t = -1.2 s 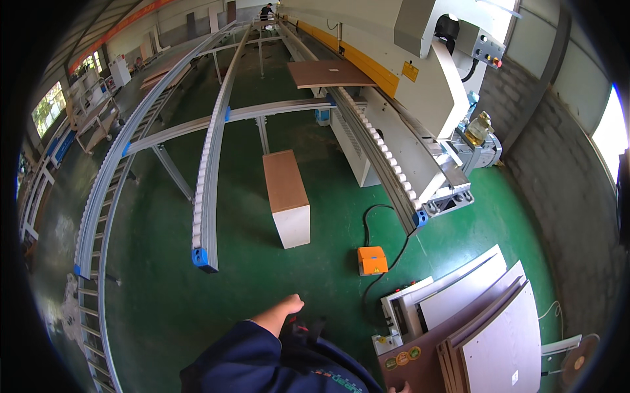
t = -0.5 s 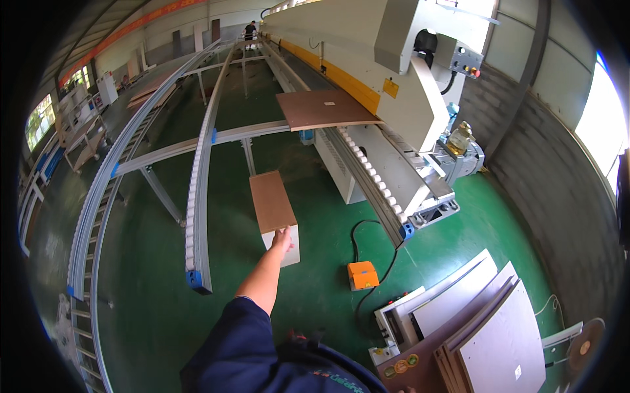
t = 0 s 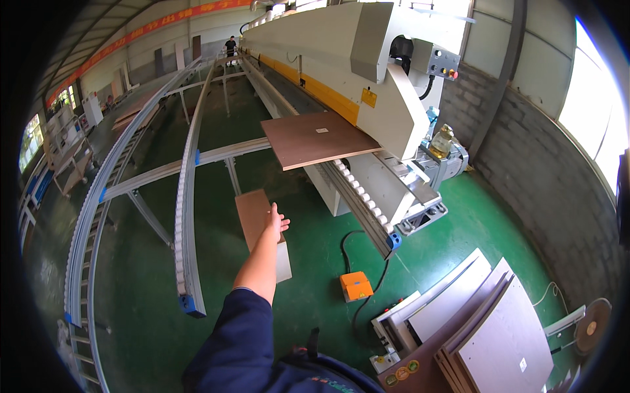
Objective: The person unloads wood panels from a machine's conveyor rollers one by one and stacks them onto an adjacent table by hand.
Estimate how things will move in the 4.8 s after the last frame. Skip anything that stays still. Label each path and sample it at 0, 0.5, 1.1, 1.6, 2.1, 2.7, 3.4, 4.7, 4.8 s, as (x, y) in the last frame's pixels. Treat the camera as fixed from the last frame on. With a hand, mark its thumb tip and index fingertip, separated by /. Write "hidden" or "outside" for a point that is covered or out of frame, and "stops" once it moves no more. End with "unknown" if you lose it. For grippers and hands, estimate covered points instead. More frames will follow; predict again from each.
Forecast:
brown wood panel with white label: (319, 136) (319, 136) (353, 184) (388, 221) (401, 252) (430, 279) (496, 355) (514, 362) (513, 361)
left hand: (274, 204)/(275, 211) (275, 195)/(274, 206) (292, 194)/(303, 200) (330, 245)/(341, 245) (334, 284)/(346, 281) (334, 298)/(351, 285) (432, 333)/(444, 338) (490, 314)/(486, 301) (490, 314)/(486, 301)
right hand: outside outside/(412, 392) (398, 378)/(402, 374) (404, 327)/(402, 323) (416, 316)/(412, 305) (429, 352)/(436, 331) outside outside outside

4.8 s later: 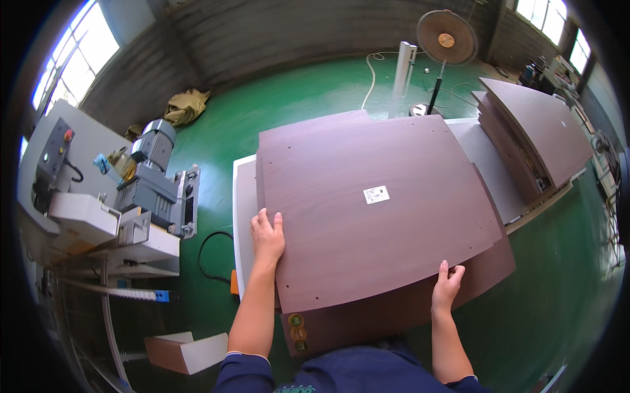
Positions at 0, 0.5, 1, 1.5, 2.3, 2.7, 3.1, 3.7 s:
left hand: (280, 215)/(265, 209) (285, 238)/(267, 227) (270, 342)/(263, 341) (280, 363)/(283, 364) (270, 369)/(274, 370) (270, 366)/(273, 366) (269, 368)/(270, 369) (261, 360)/(263, 360)
right hand: (447, 263)/(450, 270) (452, 258)/(454, 258) (373, 290)/(376, 280) (312, 319)/(312, 306) (295, 333)/(294, 323) (310, 331)/(310, 321) (327, 315)/(333, 307) (398, 273)/(393, 264)

